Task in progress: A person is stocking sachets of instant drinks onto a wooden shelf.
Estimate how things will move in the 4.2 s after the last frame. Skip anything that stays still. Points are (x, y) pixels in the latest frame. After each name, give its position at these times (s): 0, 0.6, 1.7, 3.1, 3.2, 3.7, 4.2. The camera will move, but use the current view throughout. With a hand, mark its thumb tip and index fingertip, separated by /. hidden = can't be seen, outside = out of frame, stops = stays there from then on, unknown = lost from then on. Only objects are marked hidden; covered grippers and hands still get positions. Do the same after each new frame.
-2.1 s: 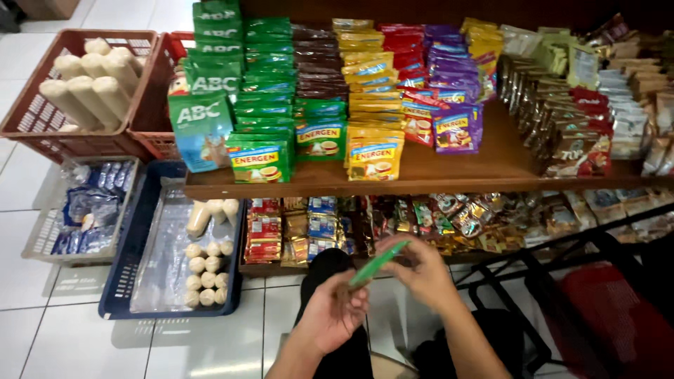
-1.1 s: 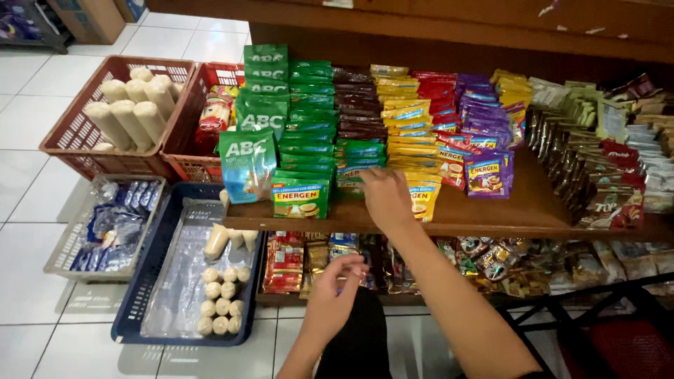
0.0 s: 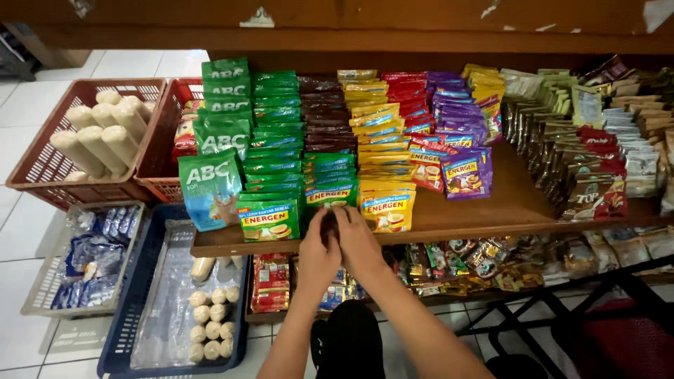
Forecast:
left hand: (332, 235)/(324, 209) (380, 309)/(381, 293) outside outside outside outside (632, 369)/(628, 339)
right hand: (332, 236)/(331, 207) (372, 313)/(374, 285) outside outside outside outside outside

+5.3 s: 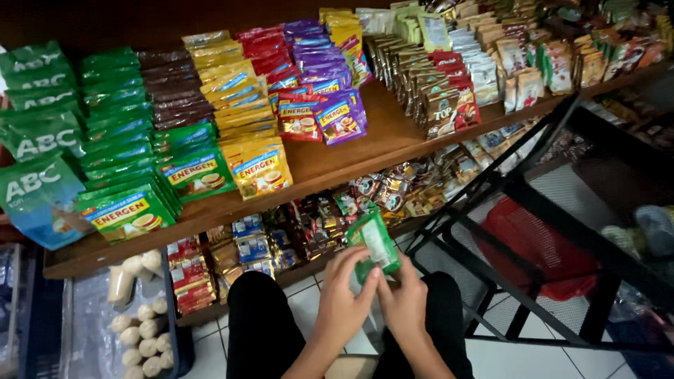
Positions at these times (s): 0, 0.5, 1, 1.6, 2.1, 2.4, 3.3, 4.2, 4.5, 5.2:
green Energen sachet: (373, 244) (343, 267) (332, 270) (300, 282) (227, 240) (191, 192) (193, 183) (202, 181) stops
left hand: (376, 269)/(372, 254) (337, 287)/(326, 270) (323, 287)/(314, 270) (288, 297)/(300, 288) (218, 289)/(226, 269) (201, 266)/(203, 244) (214, 217)/(206, 190) (318, 294)/(321, 284) unknown
right hand: (376, 270)/(387, 248) (358, 284)/(366, 273) (373, 278)/(359, 277) (302, 282)/(300, 246) (258, 231)/(254, 220) (213, 181)/(208, 171) (211, 188)/(203, 170) (348, 302)/(349, 284) unknown

